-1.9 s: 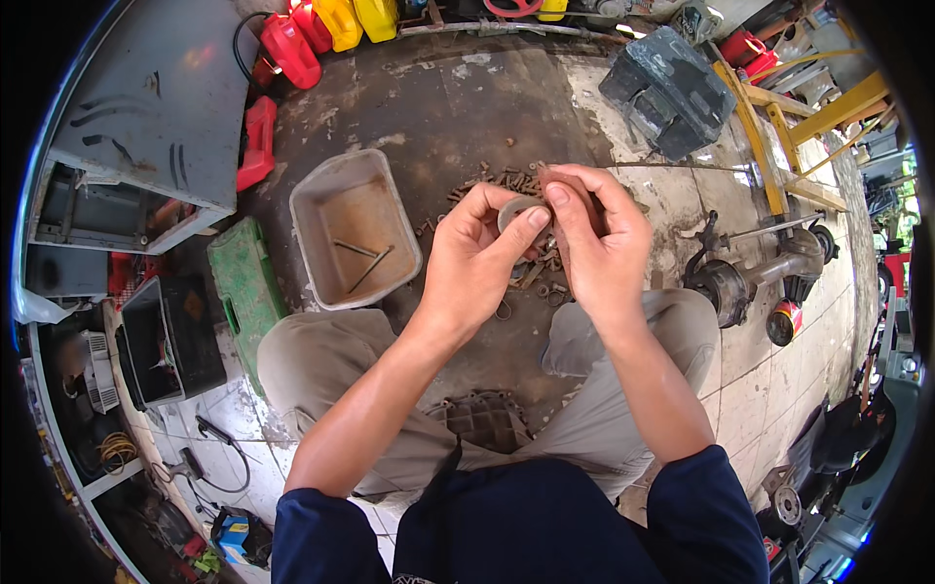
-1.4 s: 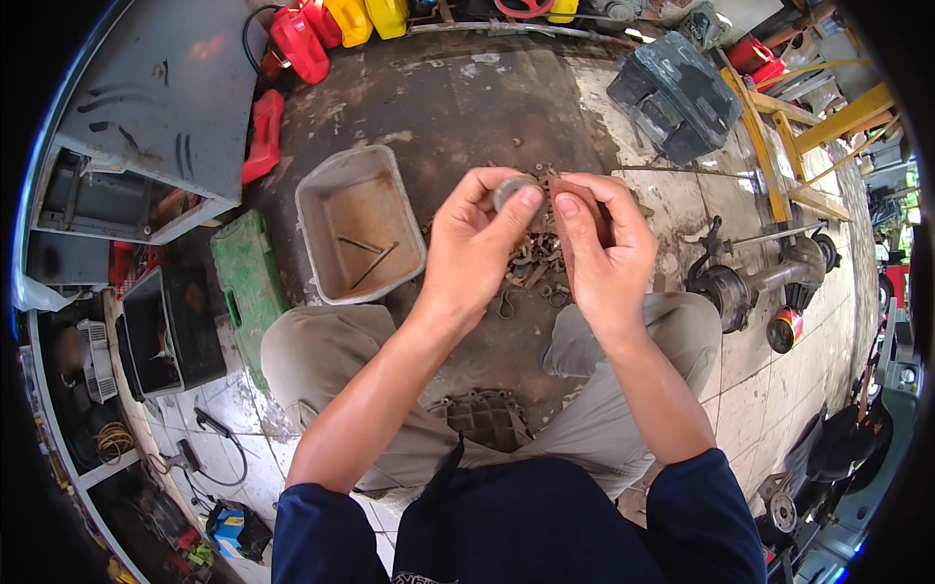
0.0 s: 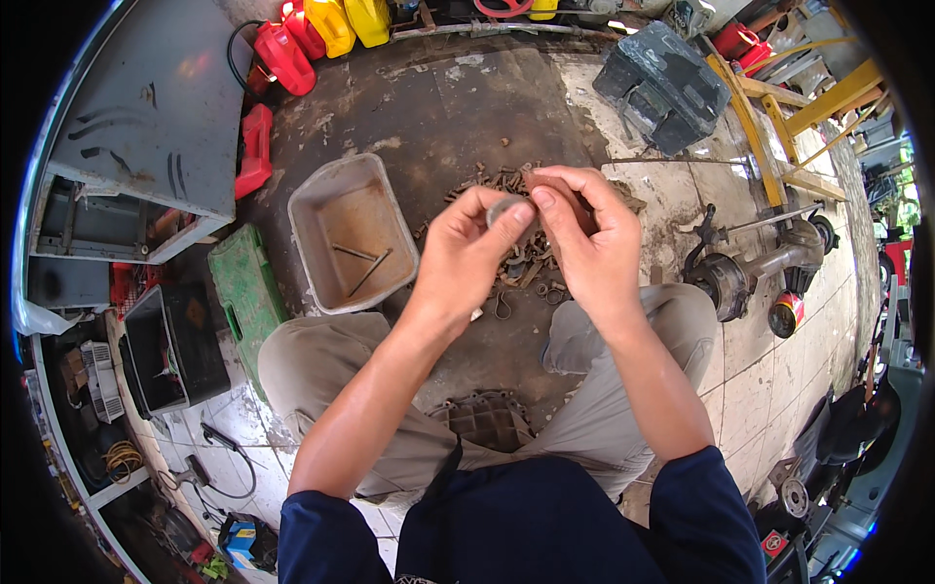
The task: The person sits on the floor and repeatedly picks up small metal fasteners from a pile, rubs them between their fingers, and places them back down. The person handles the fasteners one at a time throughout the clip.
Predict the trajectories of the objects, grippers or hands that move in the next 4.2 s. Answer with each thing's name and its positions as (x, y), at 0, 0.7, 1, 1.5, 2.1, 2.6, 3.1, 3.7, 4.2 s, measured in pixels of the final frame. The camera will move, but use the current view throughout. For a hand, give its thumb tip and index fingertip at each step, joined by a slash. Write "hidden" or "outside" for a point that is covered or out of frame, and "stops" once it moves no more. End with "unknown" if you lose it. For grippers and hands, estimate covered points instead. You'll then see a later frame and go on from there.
round gray metal part: (508, 213) (503, 207) (500, 205) (508, 207) (521, 220) (526, 224) (537, 241) (542, 240) (528, 224)
left hand: (520, 206)/(523, 210) (519, 204)/(520, 191) (517, 204)/(517, 190) (519, 203)/(519, 190) (534, 215)/(530, 197) (538, 225)/(535, 204) (549, 237)/(545, 219) (553, 239)/(547, 220) (541, 224)/(531, 201)
right hand: (534, 195)/(536, 178) (537, 198)/(538, 176) (535, 200)/(536, 178) (537, 195)/(538, 174) (546, 192)/(548, 170) stops

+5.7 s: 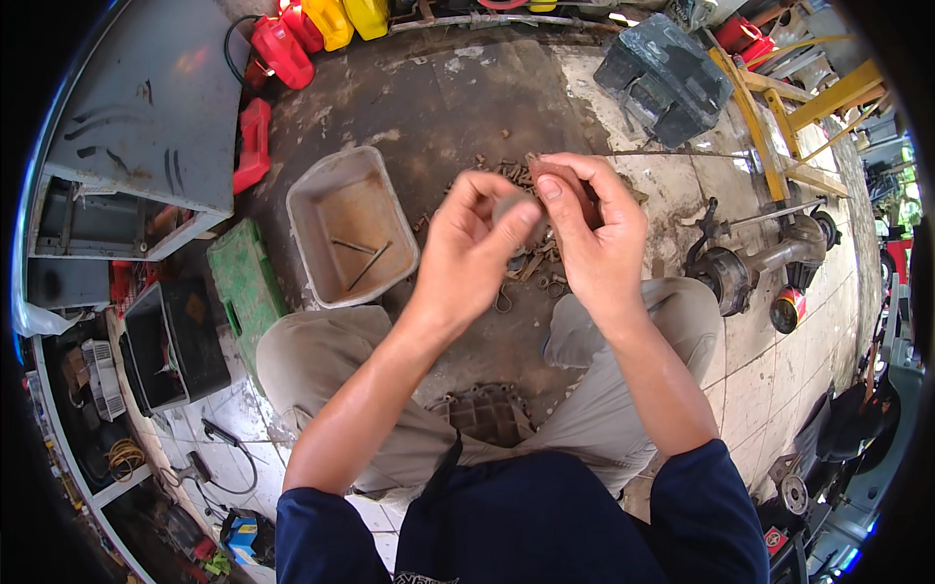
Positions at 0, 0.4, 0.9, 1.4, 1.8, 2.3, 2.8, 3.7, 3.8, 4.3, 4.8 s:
round gray metal part: (517, 215) (532, 225) (530, 225) (519, 209) (538, 229) (512, 200) (544, 231) (544, 232) (549, 233) (534, 220) (521, 212)
left hand: (531, 210)/(519, 190) (541, 222)/(530, 201) (539, 221)/(532, 200) (532, 210)/(519, 182) (549, 228)/(538, 195) (529, 198)/(515, 174) (548, 234)/(536, 205) (556, 236)/(542, 180) (556, 234)/(539, 179) (546, 227)/(500, 140) (538, 225)/(486, 133)
right hand: (538, 186)/(541, 166) (542, 179)/(546, 157) (540, 181)/(545, 159) (542, 182)/(546, 160) (542, 179)/(545, 160) (540, 183)/(543, 164) (554, 174)/(554, 153) (555, 179)/(556, 158) (557, 178)/(557, 157) (550, 182)/(548, 161) (545, 187)/(542, 166)

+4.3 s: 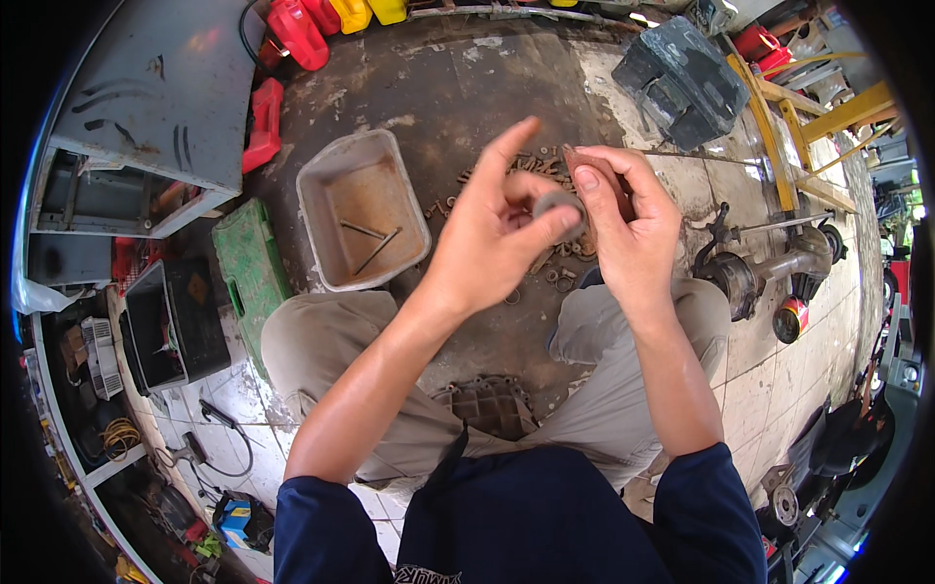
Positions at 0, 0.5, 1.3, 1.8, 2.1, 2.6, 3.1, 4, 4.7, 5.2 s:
round gray metal part: (558, 212) (545, 203) (543, 195) (561, 218) (552, 208) (562, 224) (535, 196) (529, 213) (554, 233) (549, 221)
reddish-brown sandpaper piece: (598, 172) (590, 176) (590, 176) (593, 176) (592, 176) (593, 178) (586, 181) (576, 199) (589, 187) (593, 188)
left hand: (571, 219)/(527, 128) (562, 217)/(513, 121) (554, 200)/(518, 118) (567, 221)/(531, 137) (563, 207)/(517, 128) (565, 216)/(518, 126) (552, 202)/(513, 122) (545, 224)/(533, 172) (566, 233)/(540, 160) (565, 228)/(527, 138)
right hand: (577, 174)/(576, 153) (572, 179)/(571, 158) (571, 176)/(569, 156) (574, 176)/(573, 153) (572, 177)/(574, 155) (571, 177)/(574, 155) (566, 179)/(567, 158) (554, 196)/(560, 174) (564, 184)/(568, 160) (566, 181)/(566, 163)

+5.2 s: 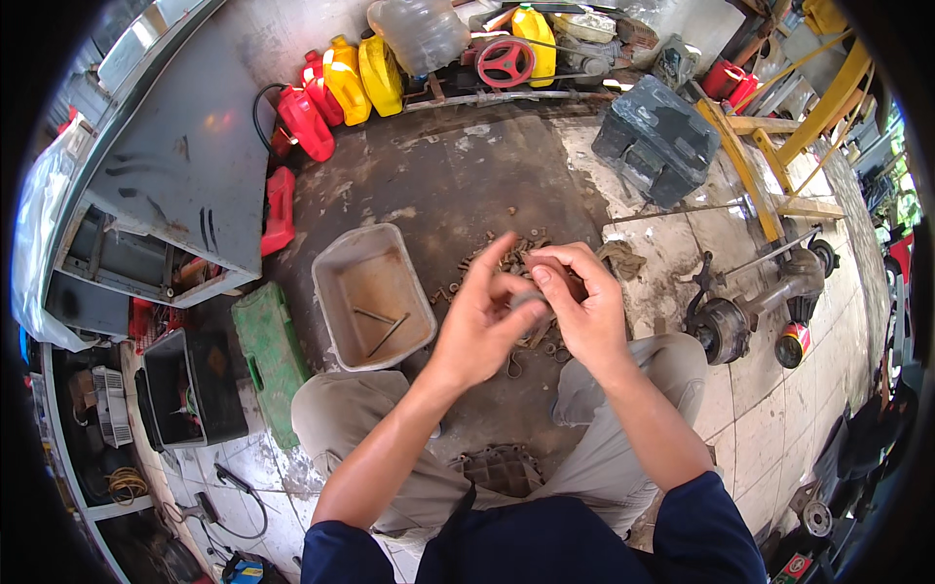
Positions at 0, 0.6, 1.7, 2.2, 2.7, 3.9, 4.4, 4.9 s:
round gray metal part: (527, 304) (502, 287) (507, 283) (505, 286) (496, 285) (503, 285) (507, 293) (506, 297)
reddish-brown sandpaper piece: (560, 273) (547, 280) (567, 283) (562, 276) (543, 283) (547, 282) (536, 268) (540, 273)
left hand: (541, 308)/(505, 236) (513, 293)/(482, 225) (508, 292)/(501, 272) (513, 299)/(511, 274) (505, 288)/(503, 269) (503, 293)/(503, 277) (512, 297)/(510, 276) (511, 297)/(508, 284)
right hand: (536, 270)/(535, 255) (528, 280)/(526, 261) (551, 274)/(563, 249) (538, 286)/(558, 248) (526, 284)/(536, 261) (527, 275)/(528, 262) (534, 265)/(532, 251) (527, 274)/(533, 254)

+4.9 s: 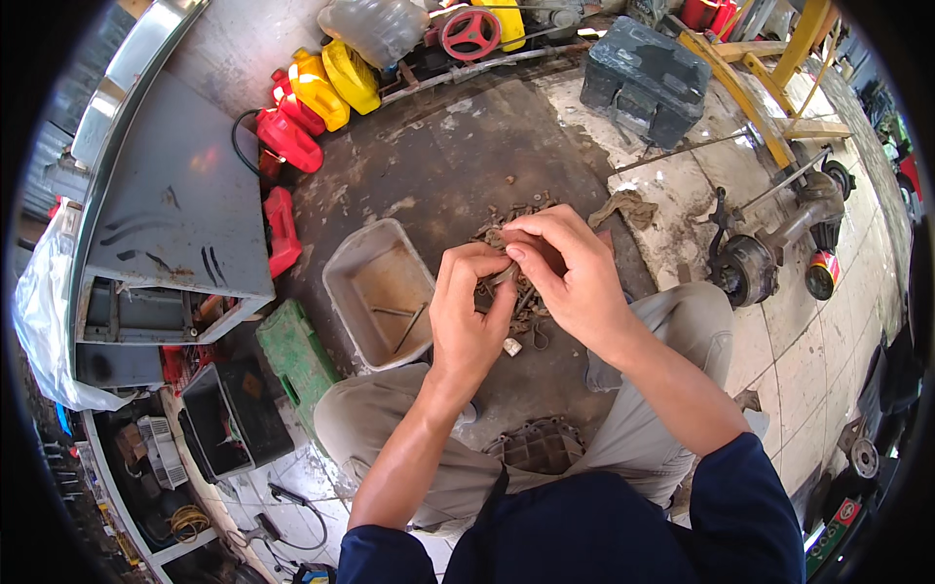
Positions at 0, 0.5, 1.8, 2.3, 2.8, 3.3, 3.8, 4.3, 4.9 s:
round gray metal part: (500, 276) (497, 265) (462, 253) (471, 266) (437, 282) (469, 283) (461, 281) (451, 274) (464, 269)
reddish-brown sandpaper piece: (529, 245) (529, 237) (489, 255) (470, 244) (457, 262) (464, 258) (459, 258) (463, 260) (478, 259)
left hand: (506, 274)/(498, 262) (503, 270)/(493, 255) (464, 252)/(458, 239) (477, 259)/(473, 252) (441, 268)/(436, 265) (475, 277)/(466, 271) (471, 276)/(468, 273) (463, 271)/(462, 263) (470, 263)/(466, 258)
right hand: (515, 248)/(517, 226) (525, 237)/(521, 225) (501, 270)/(482, 231) (497, 261)/(476, 235) (483, 289)/(462, 257) (492, 283)/(474, 256) (490, 281)/(474, 253) (492, 285)/(471, 257) (498, 277)/(479, 251)

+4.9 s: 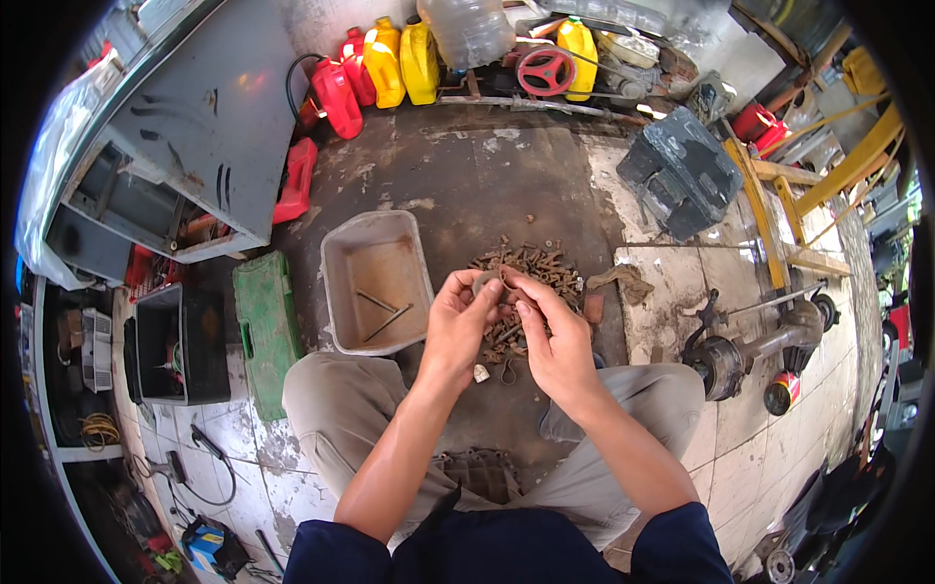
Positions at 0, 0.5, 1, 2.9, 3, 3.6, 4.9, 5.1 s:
round gray metal part: (486, 285) (500, 288) (482, 281) (464, 298) (473, 298) (478, 292) (502, 290) (499, 286)
reddish-brown sandpaper piece: (510, 280) (515, 273) (501, 269) (489, 276) (491, 274) (495, 269) (522, 276) (522, 277)
left hand: (495, 281)/(491, 275) (510, 287)/(505, 281) (486, 281)/(487, 273) (461, 284)/(458, 276) (466, 291)/(463, 283) (474, 286)/(471, 279) (512, 290)/(501, 270) (508, 288)/(495, 266)

